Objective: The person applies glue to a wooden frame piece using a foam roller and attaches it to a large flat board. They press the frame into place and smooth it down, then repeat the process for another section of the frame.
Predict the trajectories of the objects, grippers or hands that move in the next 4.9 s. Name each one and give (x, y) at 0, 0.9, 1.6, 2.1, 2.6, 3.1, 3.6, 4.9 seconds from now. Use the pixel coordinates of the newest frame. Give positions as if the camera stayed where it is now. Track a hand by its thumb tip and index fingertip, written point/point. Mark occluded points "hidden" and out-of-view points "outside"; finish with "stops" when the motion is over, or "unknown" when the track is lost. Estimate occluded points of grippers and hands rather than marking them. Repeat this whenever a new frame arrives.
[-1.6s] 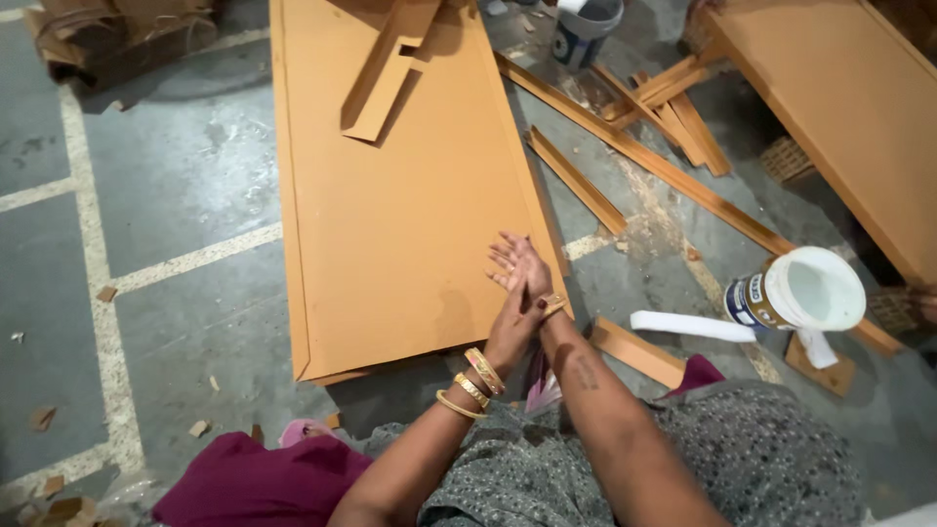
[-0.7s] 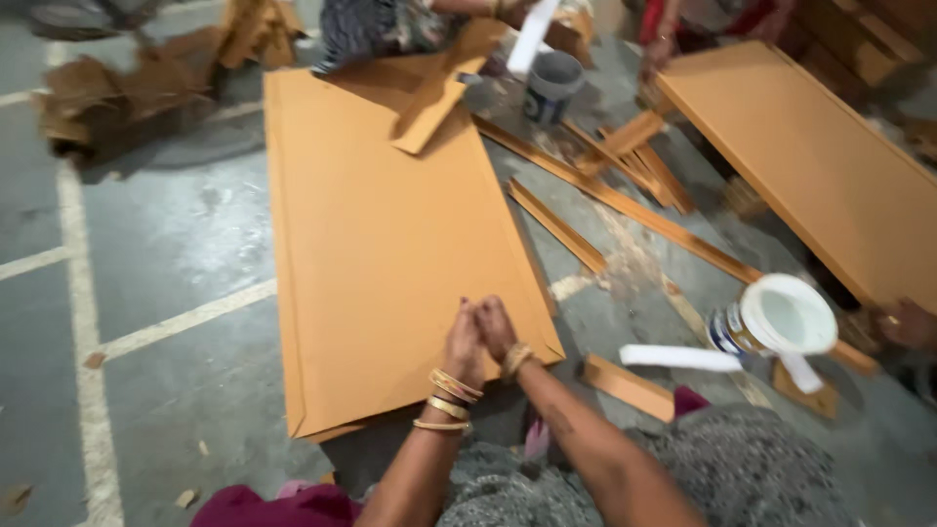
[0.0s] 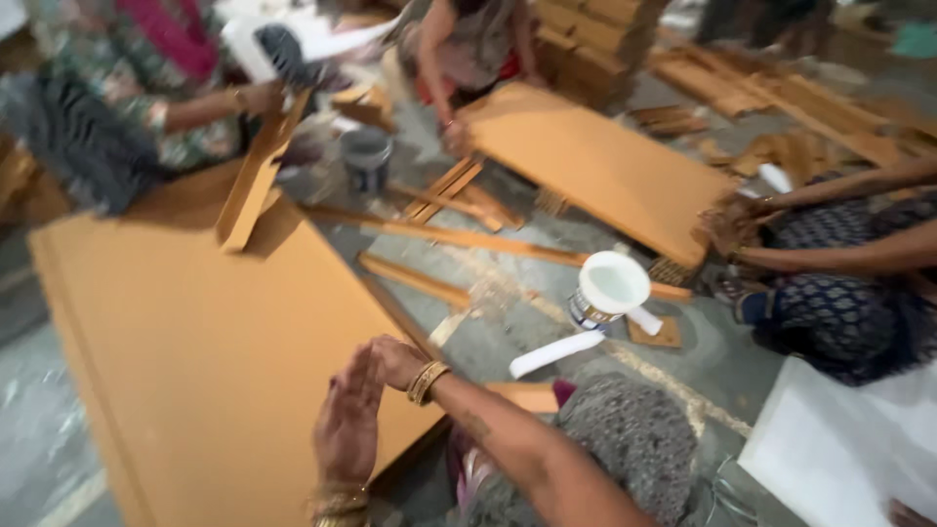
narrow brown cardboard strip: (403, 319) (403, 319) (482, 252) (553, 248) (523, 296) (495, 305) stops
left hand: (332, 385)/(359, 357) (394, 384)/(390, 380) (416, 362)/(415, 366) (447, 370)/(445, 364) (432, 361)/(428, 352) (418, 364)/(410, 355) stops
right hand: (370, 341)/(364, 351) (507, 316)/(510, 314) (514, 338)/(514, 337) (578, 315)/(576, 313) (549, 347)/(550, 347) (765, 199)/(773, 195) (853, 200)/(847, 204) (822, 236)/(795, 251)

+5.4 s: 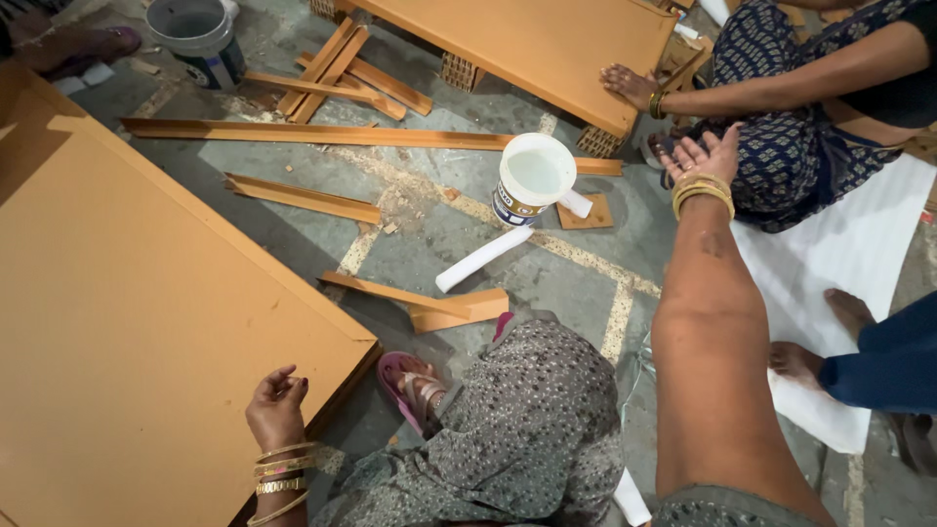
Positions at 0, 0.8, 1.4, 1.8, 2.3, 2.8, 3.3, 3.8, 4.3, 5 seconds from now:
bunch of notched brown frame pieces: hidden hidden (644, 103) (518, 192) (430, 251) (551, 274) (622, 312) hidden hidden (633, 384)
notched brown frame piece: hidden hidden hidden hidden hidden (514, 265) (463, 265) (313, 364) (295, 470) (303, 443)
left hand: (302, 379)/(292, 369) (302, 375)/(292, 364) (299, 379)/(306, 368) (440, 287)/(417, 255) (397, 364)/(364, 342) (384, 353)/(381, 350) (352, 361)/(352, 361) (189, 511)/(191, 503) outside outside
right hand: (740, 124)/(706, 132) (734, 122)/(695, 129) (693, 77)/(667, 61) (556, 167)/(556, 150) (450, 269)/(449, 253) (529, 280)/(525, 270) (610, 312)/(630, 313) (415, 225)/(405, 218) (404, 311)/(415, 313) (404, 320)/(400, 310)

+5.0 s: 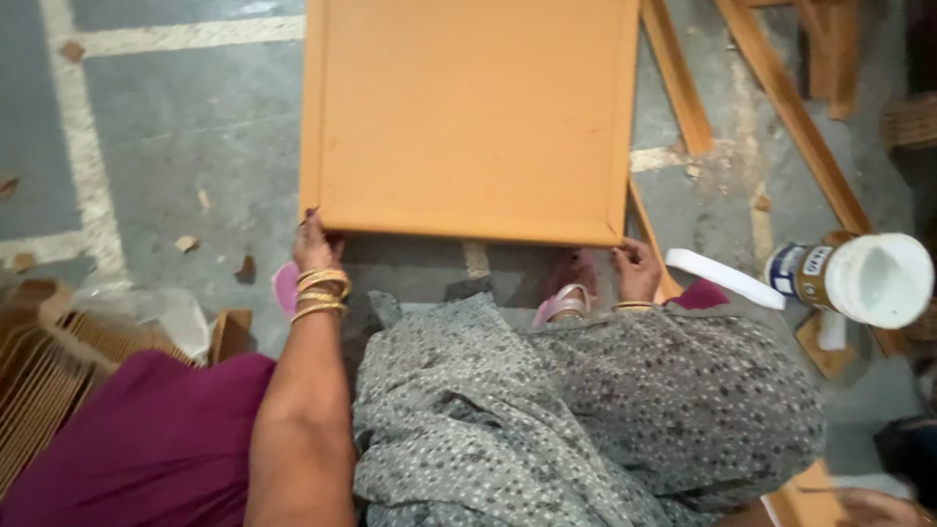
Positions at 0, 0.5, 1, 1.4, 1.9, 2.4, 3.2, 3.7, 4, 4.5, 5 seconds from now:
notched brown frame piece: (471, 225) (467, 220) (470, 214) (476, 214) (479, 215) (450, 221) (449, 221) (487, 236) (542, 259) (709, 322) (728, 392)
notched brown frame piece: hidden hidden hidden hidden hidden hidden hidden hidden hidden (738, 453) (720, 448)
left hand: (306, 209)/(318, 212) (317, 202)/(296, 199) (326, 199)/(300, 195) (330, 197)/(303, 194) (339, 200)/(304, 191) (320, 212)/(298, 203) (318, 207)/(297, 202) (350, 218)/(340, 234) (431, 240)/(424, 231) (626, 279)/(634, 279) (610, 298)/(618, 283)
right hand: (617, 245)/(624, 236) (620, 242)/(628, 233) (617, 239)/(623, 224) (615, 239)/(623, 223) (609, 235)/(616, 220) (600, 241)/(608, 224) (593, 245)/(602, 244) (637, 252)/(639, 246) (710, 297)/(711, 292) (703, 428)/(707, 424) (666, 437)/(668, 437)

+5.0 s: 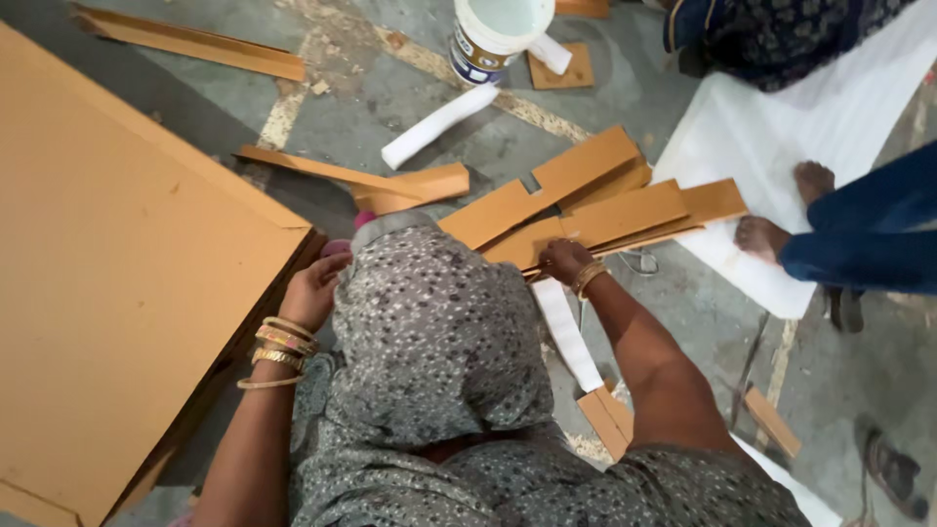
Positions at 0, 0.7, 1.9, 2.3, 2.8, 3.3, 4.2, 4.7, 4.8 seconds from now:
notched brown frame piece: (574, 231) (499, 161) (196, 386) (200, 377) (197, 375) (200, 377) (190, 383) (208, 372) (206, 377)
left hand: (350, 280)/(347, 259) (203, 329)/(198, 307) (89, 522)/(113, 490) (115, 486)/(119, 513) (107, 478)/outside (107, 484)/(79, 521) (102, 503)/outside (124, 485)/(84, 515) (121, 491)/outside
right hand: (542, 271)/(544, 267) (520, 151)/(514, 142) (319, 243)/(313, 217) (315, 240)/(303, 217) (310, 244)/(289, 220) (288, 263)/(277, 241) (311, 239)/(316, 234) (306, 252)/(284, 224) (301, 256)/(286, 228)

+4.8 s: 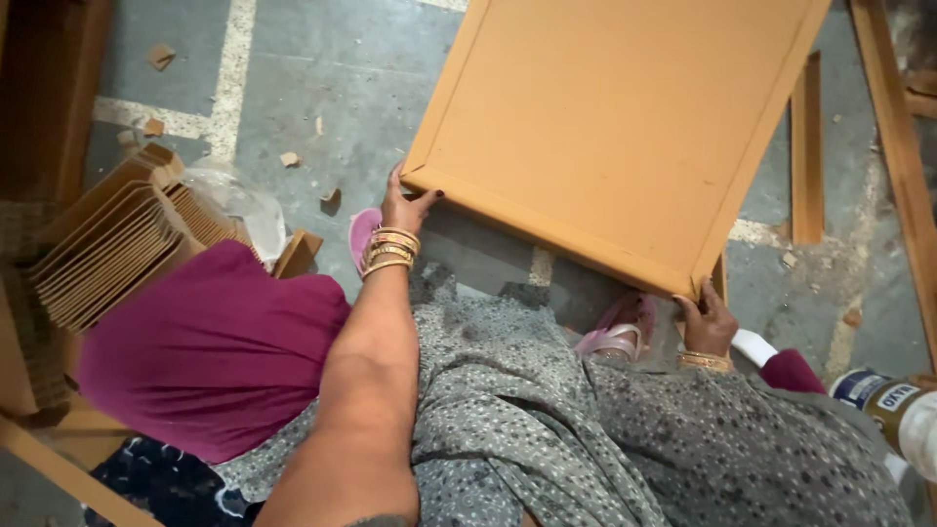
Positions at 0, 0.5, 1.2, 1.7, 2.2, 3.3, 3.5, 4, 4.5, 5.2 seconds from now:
notched brown frame piece: (549, 237) (545, 224) (690, 250) (829, 294) (740, 251) (785, 318) (795, 320) (781, 311) (748, 281) (762, 288)
white foam strip: (756, 347) (756, 347) (756, 347) (756, 347) (780, 395) outside outside outside (881, 372) (828, 381)
left hand: (437, 192)/(402, 162) (436, 177)/(405, 168) (636, 187)/(630, 100) (692, 248)/(702, 232) (628, 228)/(639, 198) (674, 262)/(680, 256) (688, 264)/(692, 257) (680, 260)/(685, 260) (667, 236)/(670, 237) (676, 248)/(683, 259)
right hand: (677, 292)/(705, 277) (663, 286)/(679, 258) (769, 357)/(802, 345) (894, 390)/outside (770, 380)/(753, 385) outside outside outside (830, 372)/(836, 366) (772, 343)/(788, 356)

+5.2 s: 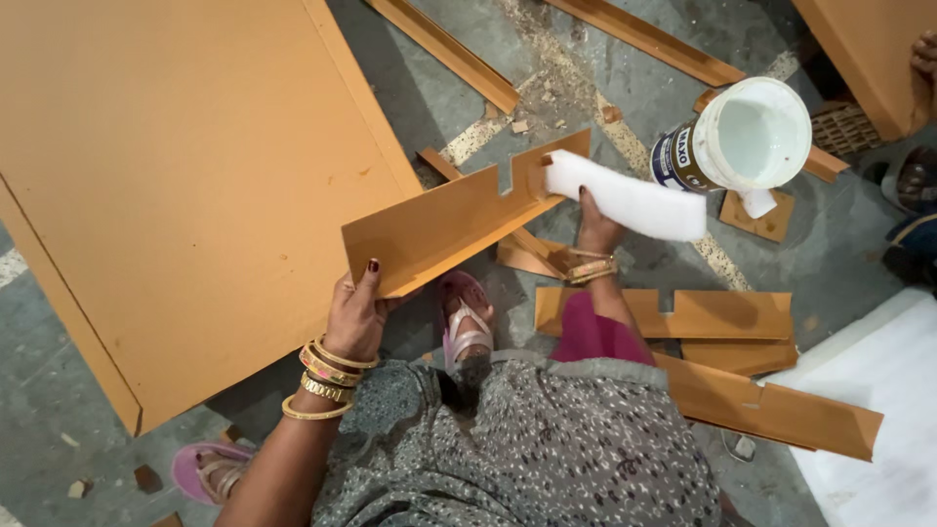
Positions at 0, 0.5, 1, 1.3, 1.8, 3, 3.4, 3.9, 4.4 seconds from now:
notched brown frame piece: (476, 212) (469, 212) (475, 213) (474, 212) (454, 215) (434, 248) (431, 248) (442, 199) (453, 202)
white foam strip: (625, 199) (654, 161) (643, 174) (639, 189) (575, 218) (491, 237) (463, 236) (436, 297) (473, 303)
left hand: (372, 263)/(396, 256) (367, 264)/(385, 258) (365, 269)/(384, 266) (364, 260)/(386, 259) (358, 250)/(385, 240) (347, 256)/(397, 240) (347, 249)/(394, 236) (317, 249)/(378, 230) (301, 245)/(388, 231)
right hand: (583, 191)/(605, 185) (610, 155)/(626, 151) (597, 184)/(616, 170) (593, 203)/(611, 184) (537, 230)/(546, 209) (464, 230)/(473, 207) (431, 238)/(438, 216) (430, 279)/(426, 240) (489, 242)/(493, 214)

